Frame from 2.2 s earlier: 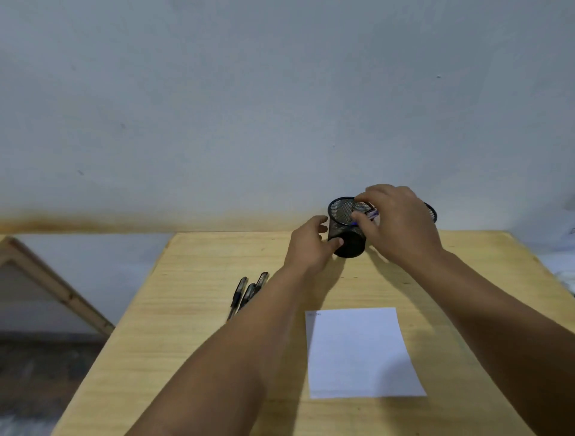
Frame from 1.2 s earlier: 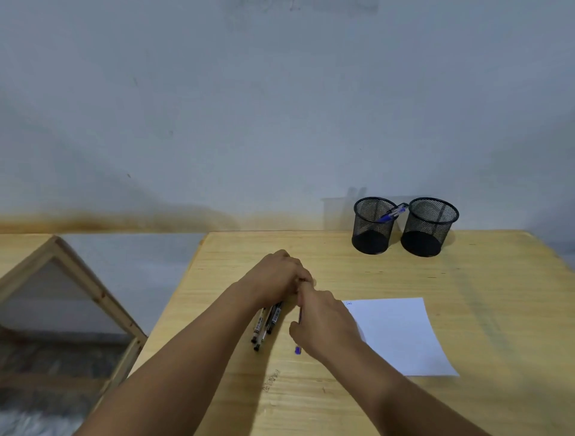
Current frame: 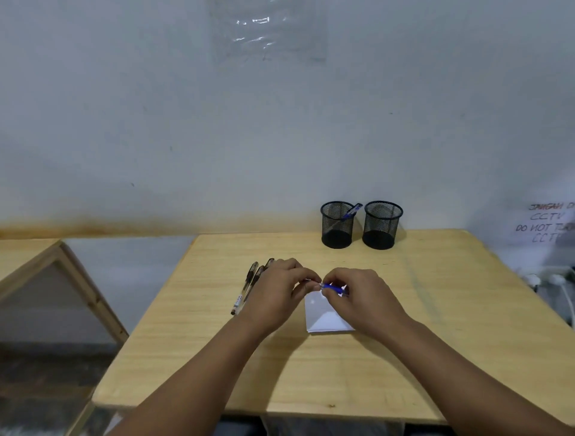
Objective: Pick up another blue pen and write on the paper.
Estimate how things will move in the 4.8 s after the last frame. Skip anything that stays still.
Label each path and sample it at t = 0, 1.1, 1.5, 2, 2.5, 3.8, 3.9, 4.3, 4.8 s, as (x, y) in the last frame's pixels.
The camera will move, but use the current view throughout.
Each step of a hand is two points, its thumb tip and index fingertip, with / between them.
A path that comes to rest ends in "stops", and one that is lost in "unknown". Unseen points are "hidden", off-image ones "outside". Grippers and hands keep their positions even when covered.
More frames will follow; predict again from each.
blue pen with clear barrel: (340, 289) (351, 289) (357, 258) (349, 265) stops
blue pen cap: (318, 285) (298, 282) (294, 276) stops
left hand: (319, 281)/(321, 279) (296, 290)/(296, 278) (319, 310)/(308, 284) (319, 310)/(309, 278) stops
right hand: (324, 286)/(322, 286) (349, 287)/(344, 271) (338, 261)/(334, 260) (327, 274)/(330, 273) (327, 275)/(331, 279) stops

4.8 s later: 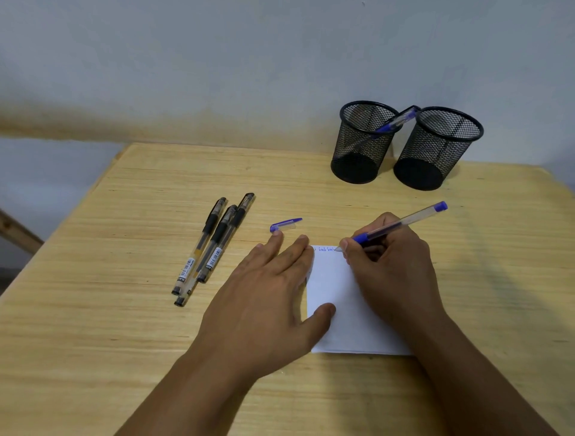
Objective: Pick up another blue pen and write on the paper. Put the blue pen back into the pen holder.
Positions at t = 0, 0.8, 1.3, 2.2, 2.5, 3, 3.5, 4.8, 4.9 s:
blue pen with clear barrel: (393, 227) (415, 222) (441, 212) (456, 229) (455, 241) (450, 243) (439, 237) (379, 135) (379, 134)
blue pen cap: (286, 224) (286, 224) (286, 224) (325, 229) (344, 244) (362, 252) (367, 254) (398, 126) (399, 119)
left hand: (333, 301)/(317, 232) (333, 300)/(315, 237) (314, 277)/(302, 290) (314, 246)/(320, 236) (334, 260)/(337, 249) (353, 265)/(360, 252) (367, 266)/(377, 265) (382, 162)/(360, 139) (382, 164)/(360, 142)
right hand: (344, 236)/(351, 237) (367, 222)/(372, 225) (397, 209)/(400, 205) (404, 243)/(417, 232) (399, 258)/(414, 251) (400, 264)/(412, 251) (400, 260)/(410, 243) (387, 119)/(386, 118) (384, 124)/(384, 110)

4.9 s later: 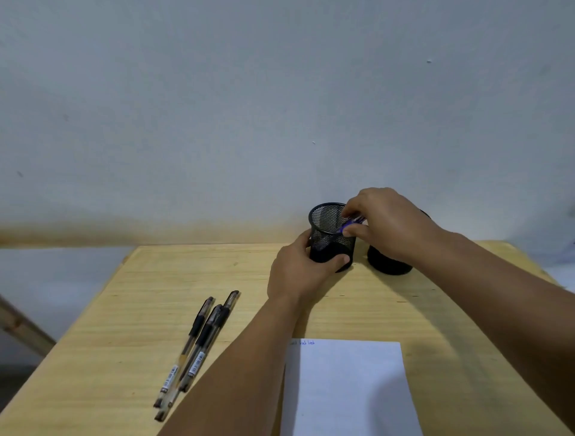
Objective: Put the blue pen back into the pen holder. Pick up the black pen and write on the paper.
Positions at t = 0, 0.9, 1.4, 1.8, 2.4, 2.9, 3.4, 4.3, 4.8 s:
black gel pen with label: (210, 341) (210, 341) (208, 334) (245, 311) (355, 349) (366, 361) (384, 407) (394, 429) outside
black and clear pen cap: (232, 300) (232, 300) (226, 291) (230, 260) (320, 319) (322, 331) (271, 313) (279, 332) (279, 332)
white sheet of paper: (350, 397) (350, 397) (350, 397) (350, 397) (350, 397) (350, 397) (350, 397) (372, 433) outside
left hand: (348, 258)/(328, 239) (231, 295)/(237, 277) (232, 286)/(236, 275) (229, 257)/(229, 248) (330, 332)/(316, 320) (333, 339)/(324, 327) (273, 319)/(277, 302) (308, 417)/(306, 379) outside/(319, 377)
right hand: (342, 228)/(342, 214) (167, 401)/(195, 354) (174, 386)/(188, 346) (269, 367)/(254, 329) (345, 348)/(341, 333) (341, 349)/(346, 361) (366, 372)/(362, 339) (381, 394)/(373, 362) (389, 413)/(387, 372)

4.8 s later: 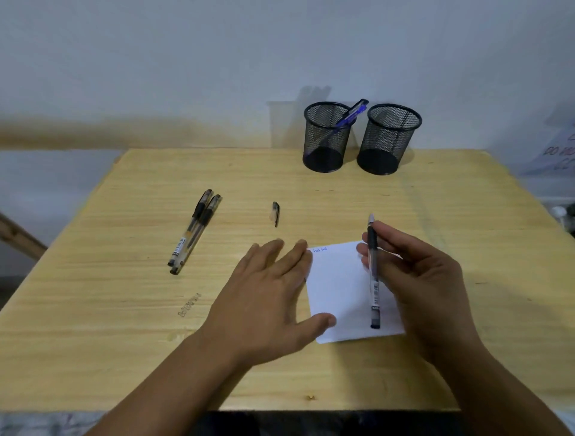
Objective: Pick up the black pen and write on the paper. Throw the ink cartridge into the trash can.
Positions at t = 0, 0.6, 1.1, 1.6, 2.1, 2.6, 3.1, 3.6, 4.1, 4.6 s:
black gel pen with label: (374, 272) (387, 223) (380, 226) (385, 225) (415, 222) (450, 231) (506, 250) (559, 219) (539, 235) (560, 271)
black and clear pen cap: (275, 213) (275, 213) (275, 213) (275, 213) (275, 213) (275, 213) (292, 201) (382, 205) (416, 230) (448, 249)
left hand: (332, 313)/(310, 242) (334, 323)/(312, 239) (334, 322)/(312, 237) (335, 322)/(313, 237) (329, 320)/(313, 239) (270, 215)/(287, 192) (284, 203)/(290, 204) (367, 218)/(370, 210) (395, 236)/(406, 226) (423, 247)/(437, 243)
right hand: (367, 258)/(368, 227) (346, 241)/(351, 234) (341, 238)/(347, 241) (343, 237)/(351, 239) (370, 230)/(374, 226) (396, 228)/(400, 224) (428, 247)/(432, 241) (457, 226)/(472, 214) (449, 242)/(452, 227) (474, 263)/(472, 255)

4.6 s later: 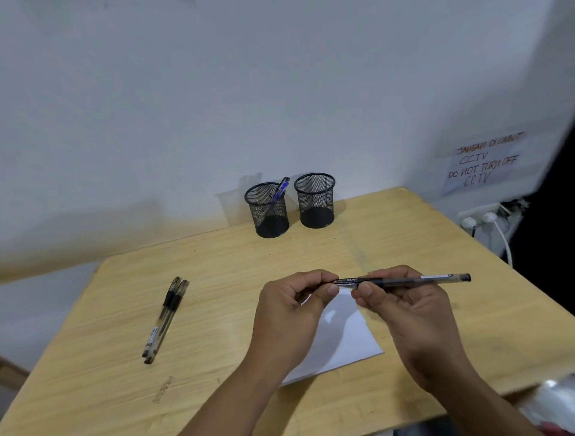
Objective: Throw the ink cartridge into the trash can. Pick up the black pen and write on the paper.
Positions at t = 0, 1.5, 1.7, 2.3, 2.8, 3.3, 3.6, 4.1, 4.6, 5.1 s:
black gel pen with label: (167, 322) (167, 322) (167, 322) (167, 322) (167, 322) (160, 318) (175, 297) (239, 277) (273, 282) (288, 276)
black and clear pen cap: (182, 288) (182, 288) (182, 288) (182, 288) (180, 287) (178, 286) (177, 263) (214, 268) (245, 278) (229, 282)
left hand: (333, 285)/(339, 279) (571, 372)/(544, 313) (566, 369)/(551, 315) (369, 290)/(372, 266) (179, 278)/(188, 265) (174, 284)/(178, 292) (175, 259)/(181, 253) (211, 266)/(204, 264) (246, 277)/(243, 274) (224, 269)/(224, 258)
right hand: (361, 288)/(362, 282) outside outside (478, 322)/(469, 309) (193, 341)/(200, 324) (129, 359)/(154, 319) (175, 340)/(169, 306) (252, 290)/(240, 278) (249, 281)/(250, 281) (282, 277)/(267, 264)

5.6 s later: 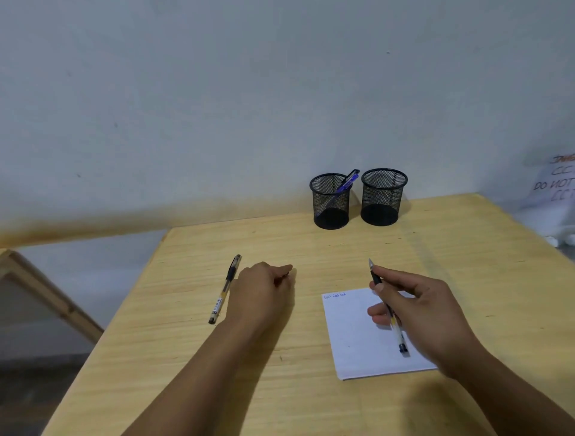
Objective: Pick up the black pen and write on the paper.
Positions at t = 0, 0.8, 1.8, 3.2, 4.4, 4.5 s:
black gel pen with label: (388, 307) (404, 262) (399, 272) (401, 271) (414, 269) (420, 267)
black and clear pen cap: (294, 275) (288, 287) stops
left hand: (290, 269)/(291, 266) (355, 340)/(334, 296) (365, 356)/(329, 281) (366, 354)/(329, 279) stops
right hand: (378, 283)/(371, 265) (372, 269)/(369, 266) (360, 283)/(365, 286) (359, 287)/(366, 287) (370, 277)/(378, 282) (378, 273)/(383, 277)

